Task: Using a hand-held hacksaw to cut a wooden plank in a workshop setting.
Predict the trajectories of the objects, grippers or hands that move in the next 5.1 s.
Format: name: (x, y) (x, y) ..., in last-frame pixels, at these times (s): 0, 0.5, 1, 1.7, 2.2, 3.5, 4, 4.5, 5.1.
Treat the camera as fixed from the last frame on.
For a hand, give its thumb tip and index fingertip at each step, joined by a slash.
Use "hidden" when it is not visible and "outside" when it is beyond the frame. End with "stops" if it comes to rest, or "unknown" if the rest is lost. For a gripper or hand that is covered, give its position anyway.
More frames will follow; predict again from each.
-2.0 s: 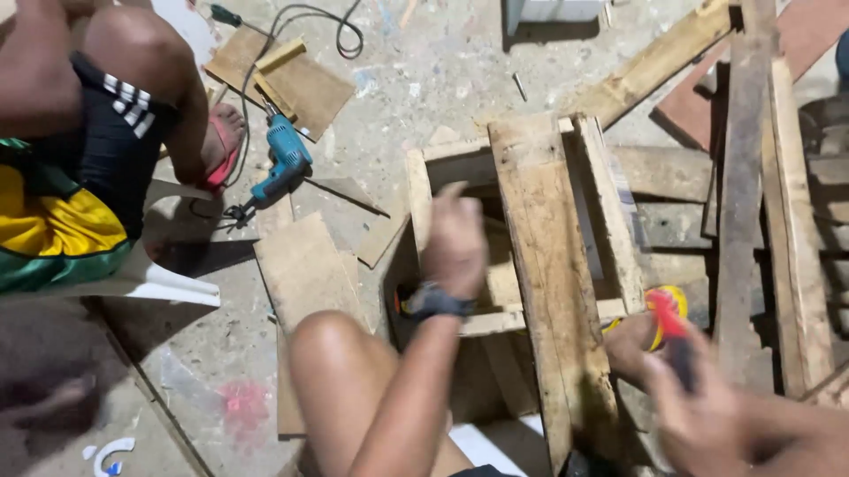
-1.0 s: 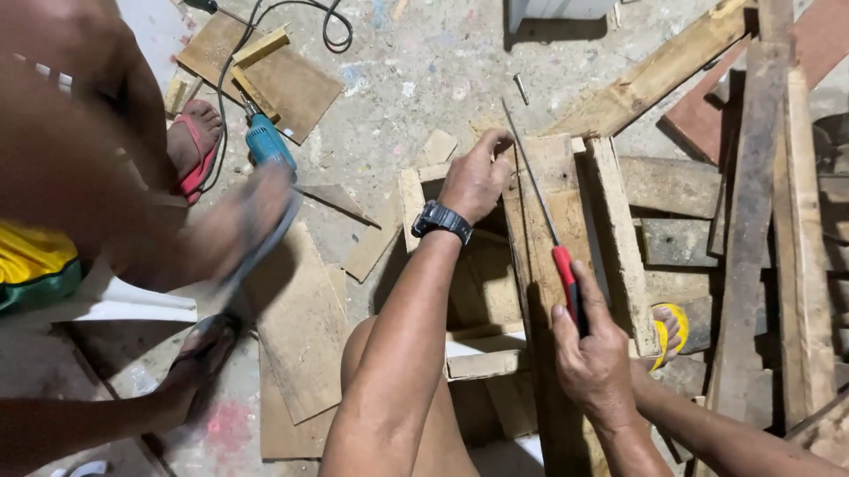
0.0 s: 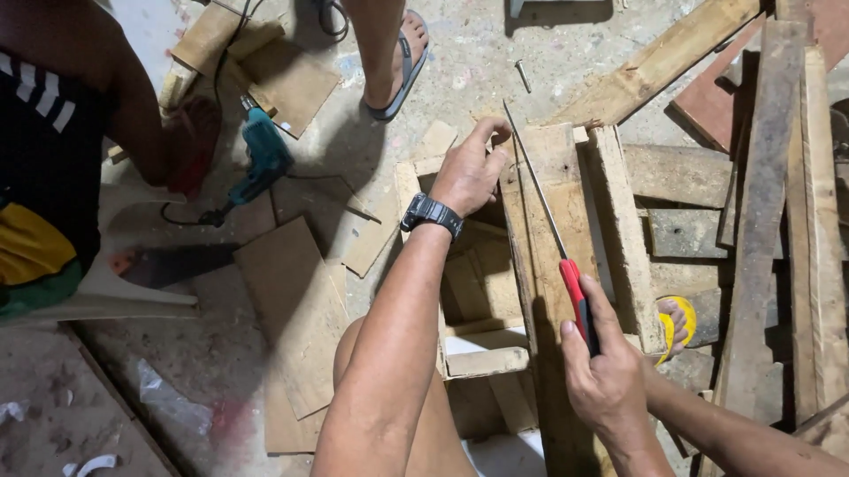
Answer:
hand saw with red and black handle: (564, 254) (552, 233) (544, 201) (537, 176) (611, 224) (541, 215) (539, 201) (563, 149) (561, 233)
right hand: (574, 332)/(594, 279) (559, 310)/(572, 252) (544, 268)/(556, 211) (539, 240)/(551, 185) (608, 301)/(634, 245) (546, 280)/(557, 222) (545, 264)/(554, 206) (563, 223)/(583, 164) (567, 308)/(589, 250)

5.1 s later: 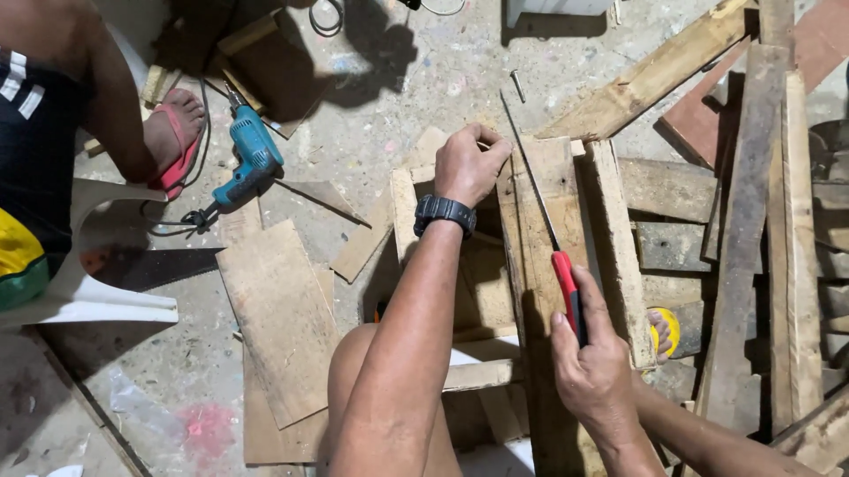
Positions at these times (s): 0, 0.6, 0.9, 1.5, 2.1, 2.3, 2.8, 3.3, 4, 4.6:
hand saw with red and black handle: (556, 246) (535, 220) (529, 211) (523, 177) (535, 213) (521, 176) (531, 191) (528, 186) (534, 203) (552, 268)
left hand: (501, 149)/(499, 151) (501, 152)/(498, 152) (500, 150)/(495, 149) (494, 153)/(484, 155) (502, 178)/(501, 195) (497, 194)/(499, 209) (518, 266)/(513, 282) (514, 289)/(513, 287) (507, 282)/(521, 301) (521, 283)/(512, 296)
right hand: (561, 321)/(583, 264) (540, 286)/(547, 225) (534, 278)/(548, 220) (525, 243)/(535, 185) (530, 269)/(542, 210) (519, 241)/(530, 184) (525, 260)/(538, 203) (535, 258)/(543, 198) (539, 271)/(550, 213) (556, 342)/(571, 281)

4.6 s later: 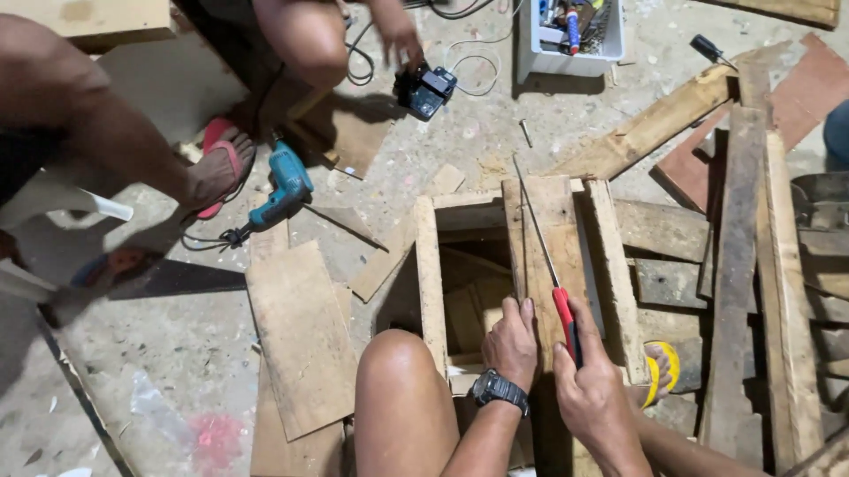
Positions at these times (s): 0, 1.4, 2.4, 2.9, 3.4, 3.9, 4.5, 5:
hand saw with red and black handle: (556, 284) (541, 239) (541, 242) (530, 209) (529, 206) (543, 246) (541, 241) (553, 280)
right hand: (562, 351)/(574, 296) (544, 301)/(555, 250) (539, 307)/(546, 254) (536, 269)/(541, 220) (538, 265)/(542, 216) (539, 301)/(547, 254) (537, 300)/(543, 247) (558, 347)/(567, 286)

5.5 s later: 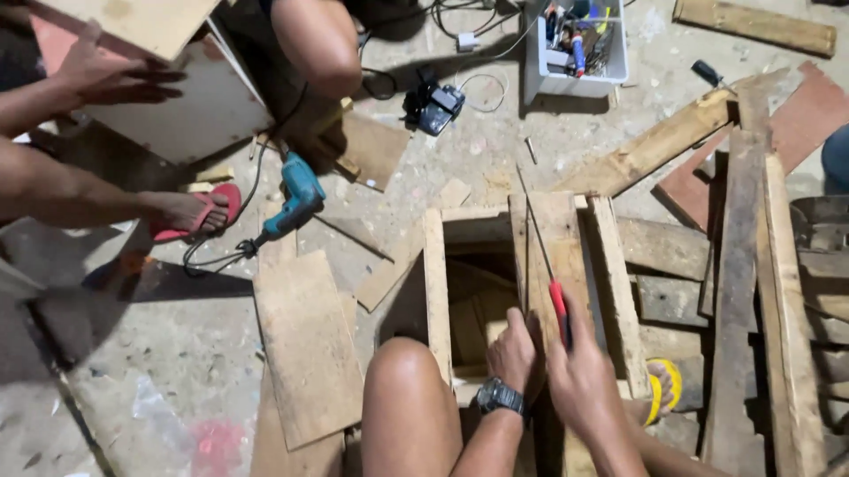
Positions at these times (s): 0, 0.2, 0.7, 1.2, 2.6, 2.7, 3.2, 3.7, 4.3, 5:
hand saw with red and black handle: (552, 277) (551, 269) (565, 305) (544, 252) (561, 297) (558, 293) (558, 289) (552, 244) (544, 243) (552, 262)
left hand: (536, 321)/(523, 334) (538, 327)/(523, 331) (532, 315)/(523, 331) (529, 323)/(517, 329) (532, 319)/(522, 333) (533, 320)/(523, 333) (534, 317)/(524, 329) (529, 314)/(539, 342) (540, 320)/(528, 336) (532, 323)/(525, 335)
right hand: (558, 347)/(566, 287) (551, 319)/(563, 273) (566, 369)/(577, 309) (543, 314)/(554, 262) (563, 360)/(575, 305) (560, 344)/(572, 295) (561, 350)/(570, 294) (557, 307)/(567, 263) (549, 301)/(558, 252) (550, 318)/(560, 272)

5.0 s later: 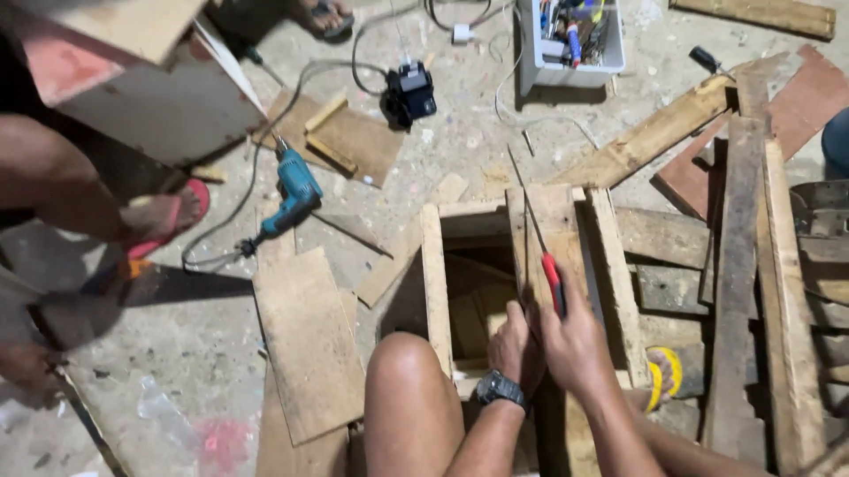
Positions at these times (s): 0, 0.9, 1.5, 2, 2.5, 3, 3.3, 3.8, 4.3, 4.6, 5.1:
hand saw with red and black handle: (545, 252) (558, 281) (559, 295) (549, 270) (528, 214) (530, 206) (550, 263) (528, 210) (538, 230) (537, 246) (534, 212)
left hand: (527, 313)/(520, 325) (529, 309)/(519, 322) (529, 309)/(520, 324) (529, 313)/(518, 325) (527, 315)/(520, 328) (510, 322)/(515, 325) (524, 312)/(517, 327) (523, 309)/(514, 318) (512, 321)/(509, 309) (521, 315)/(510, 323) (525, 315)/(516, 317)
right hand: (545, 308)/(554, 262) (556, 331)/(567, 283) (564, 361)/(574, 303) (556, 333)/(562, 281) (539, 274)/(540, 229) (541, 257)/(542, 208) (555, 330)/(561, 276) (536, 265)/(542, 216) (544, 285)/(547, 238) (539, 302)/(545, 256) (539, 265)/(547, 217)

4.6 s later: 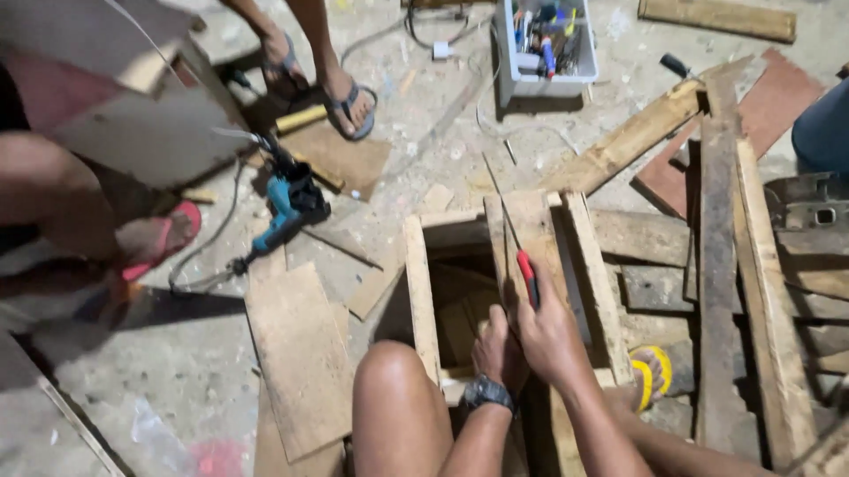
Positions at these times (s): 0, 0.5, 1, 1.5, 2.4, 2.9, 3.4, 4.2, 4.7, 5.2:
hand saw with red and black handle: (519, 248) (514, 215) (515, 226) (521, 232) (522, 240) (513, 222) (542, 291) (515, 223) (542, 302) (538, 295)
right hand: (523, 303)/(527, 257) (522, 266)/(527, 220) (521, 269)/(524, 229) (528, 277)/(528, 238) (530, 284)/(532, 241) (525, 266)/(527, 227) (546, 335)/(551, 291) (525, 267)/(526, 229) (547, 351)/(550, 302) (546, 355)/(548, 306)

